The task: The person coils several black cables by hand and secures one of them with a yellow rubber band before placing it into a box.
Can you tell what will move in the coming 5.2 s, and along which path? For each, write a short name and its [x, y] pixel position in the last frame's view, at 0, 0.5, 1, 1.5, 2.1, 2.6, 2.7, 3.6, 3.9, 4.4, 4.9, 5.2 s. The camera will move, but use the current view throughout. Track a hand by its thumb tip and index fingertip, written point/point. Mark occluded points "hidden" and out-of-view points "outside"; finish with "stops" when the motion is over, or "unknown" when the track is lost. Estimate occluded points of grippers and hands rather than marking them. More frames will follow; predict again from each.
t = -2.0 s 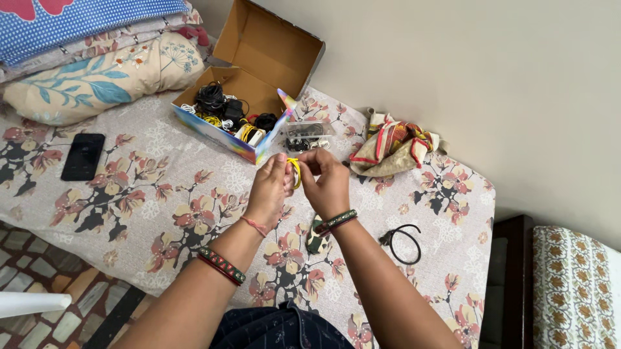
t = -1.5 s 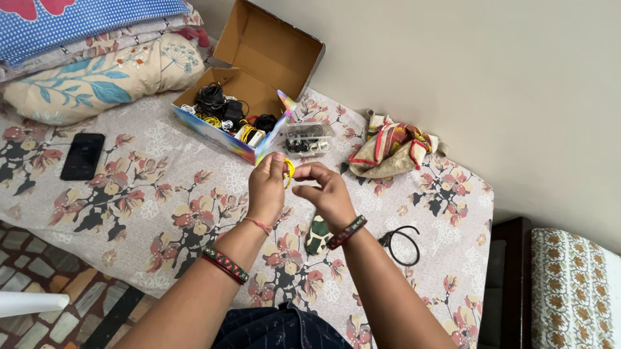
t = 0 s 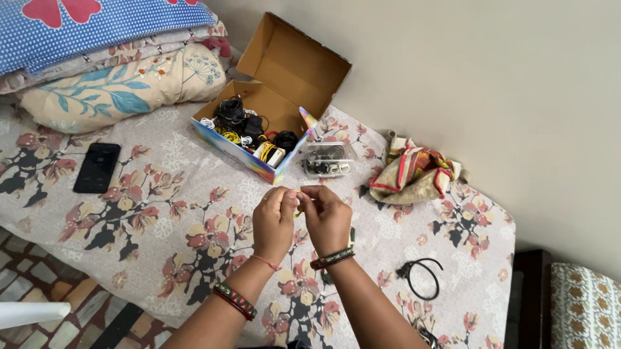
small coiled yellow cable: [298, 207] [248, 177] [253, 150] [240, 143] stops
thick black power cord with plug: [421, 278] [421, 278] [421, 278] [421, 278] [421, 278] [421, 278] [421, 278] [396, 249] [366, 235] [303, 259] [324, 217] [305, 216]
left hand: [291, 191]/[294, 198] [246, 166]/[248, 172] [244, 157]/[242, 146] [258, 173]/[258, 161] [329, 232]/[337, 224] [360, 278]/[364, 268] [359, 280]/[361, 270] [377, 237]/[365, 248] [328, 187]/[342, 201] [294, 184]/[305, 176] [303, 232]/[281, 248] [283, 194]/[278, 225]
right hand: [301, 195]/[305, 192] [258, 185]/[255, 188] [259, 154]/[265, 156] [265, 170]/[265, 162] [350, 237]/[354, 231] [384, 293]/[400, 278] [388, 299]/[400, 281] [408, 224]/[409, 227] [376, 217]/[368, 219] [290, 260]/[288, 251] [339, 211]/[348, 208] [325, 205]/[330, 207]

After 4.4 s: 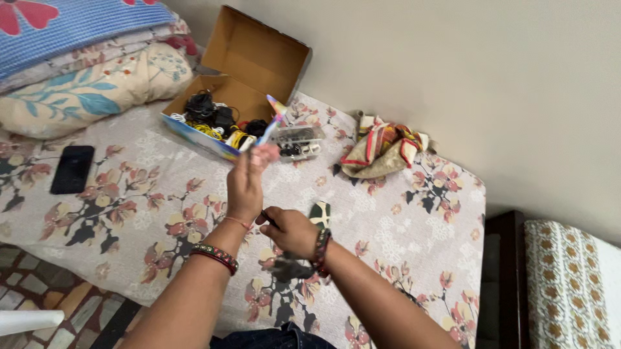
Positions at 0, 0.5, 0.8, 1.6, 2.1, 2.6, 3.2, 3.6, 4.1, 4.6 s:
thick black power cord with plug: [272, 223] [292, 186] [274, 186] [242, 162] [264, 175] [277, 186] [272, 174] [275, 175] [281, 169] [272, 152]
left hand: [256, 155]/[268, 148] [273, 201]/[253, 219] [246, 164]/[244, 194] [194, 144]/[210, 168] [237, 148]/[247, 165] [247, 152]/[250, 178] [239, 149]/[248, 171] [243, 150]/[253, 174] [251, 157]/[263, 176] [232, 135]/[251, 153]
right hand: [263, 229]/[261, 222] [306, 180]/[314, 177] [294, 178]/[300, 180] [257, 185]/[257, 175] [277, 172]/[280, 180] [296, 169]/[294, 167] [303, 157]/[284, 162] [288, 174]/[285, 170] [302, 164]/[296, 158] [301, 183]/[291, 147]

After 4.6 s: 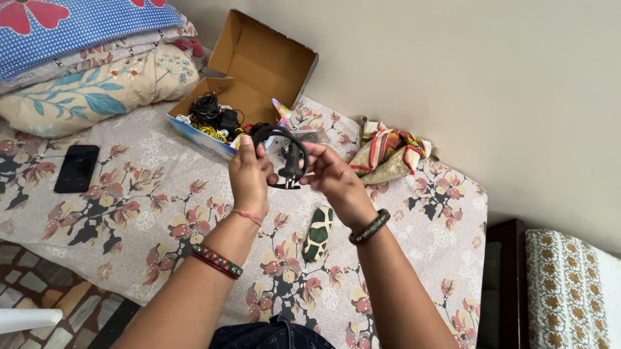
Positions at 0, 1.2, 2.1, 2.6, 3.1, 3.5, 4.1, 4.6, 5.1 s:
thick black power cord with plug: [282, 155] [296, 158] [288, 164] [280, 162] [274, 156] [273, 158] [273, 165] [242, 168] [265, 138]
left hand: [243, 138]/[261, 156] [261, 140]/[277, 160] [255, 160]/[272, 172] [243, 155]/[260, 165] [235, 151]/[254, 162] [234, 154]/[255, 166] [251, 168]/[265, 180] [223, 174]/[234, 179] [236, 153]/[238, 151]
right hand: [311, 186]/[302, 150] [328, 148]/[316, 150] [300, 179]/[299, 173] [304, 173]/[300, 155] [301, 173]/[298, 170] [301, 170]/[299, 172] [276, 180]/[270, 178] [261, 174]/[257, 177] [280, 141]/[284, 141]

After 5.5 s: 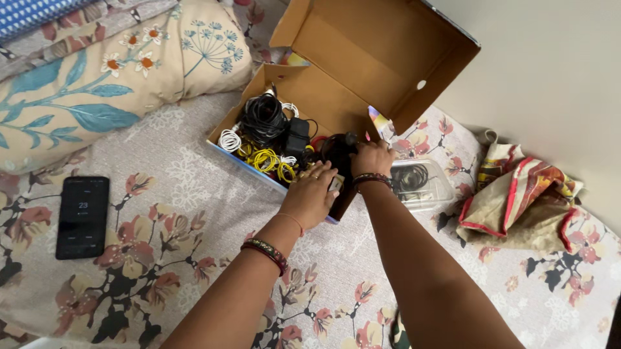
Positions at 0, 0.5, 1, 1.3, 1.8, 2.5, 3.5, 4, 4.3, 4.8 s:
left hand: [334, 191]/[334, 171] [354, 227]/[354, 203] [428, 336]/[433, 310] outside outside outside [349, 274]/[354, 273] outside/[393, 334] [393, 323]/[388, 317] outside
right hand: [350, 154]/[359, 148] [358, 205]/[362, 188] [429, 308]/[433, 293] outside outside outside [593, 329]/[586, 314] unknown

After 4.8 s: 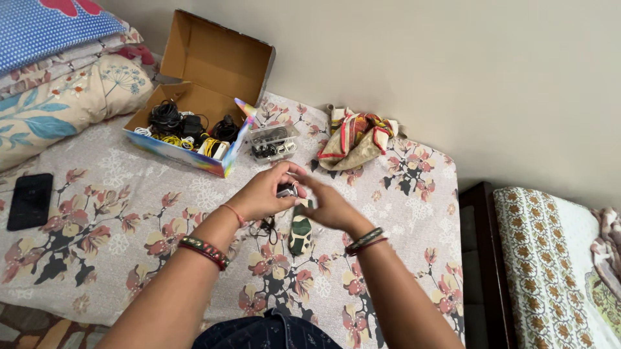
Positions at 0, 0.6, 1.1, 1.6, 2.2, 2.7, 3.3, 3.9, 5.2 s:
tangled black earphones: [273, 219] [266, 206] [268, 213] [299, 211] [237, 200] [217, 220] stops
thin white earphones: [303, 199] [308, 197] [314, 209] [325, 214] [336, 214] [330, 180] [316, 185] [301, 154] [328, 163]
left hand: [297, 202]/[304, 175] [278, 179]/[277, 172] [285, 178]/[284, 169] [289, 200]/[293, 190] [240, 166]/[238, 161] [310, 208]/[315, 204] [306, 179]/[311, 178] [230, 155]/[222, 171] [275, 170]/[274, 185]
right hand: [296, 206]/[298, 178] [315, 177]/[310, 176] [315, 179]/[314, 178] [321, 171]/[316, 172] [341, 173]/[338, 172] [373, 126]/[364, 127] [300, 188]/[293, 176] [387, 143]/[382, 158] [357, 160]/[350, 166]

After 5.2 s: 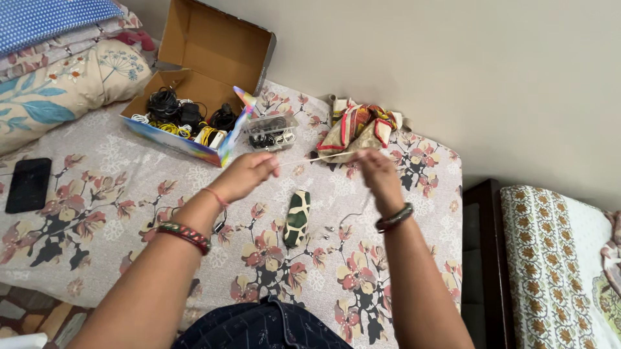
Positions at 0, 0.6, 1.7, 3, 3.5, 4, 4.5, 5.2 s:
thin white earphones: [328, 157] [314, 158] [256, 168] [273, 165] [299, 166] [293, 174] [275, 166] [307, 183]
left hand: [276, 162]/[275, 177] [240, 144]/[243, 159] [237, 124]/[249, 129] [247, 144]/[258, 159] [285, 168]/[292, 183] [285, 171]/[287, 188] [263, 135]/[278, 144] [291, 183]/[287, 197]
right hand: [360, 153]/[353, 159] [400, 180]/[394, 183] [271, 185]/[271, 192] [294, 172]/[295, 183] [311, 156]/[309, 169] [303, 161]/[302, 173] [286, 188]/[287, 197] [327, 171]/[329, 172]

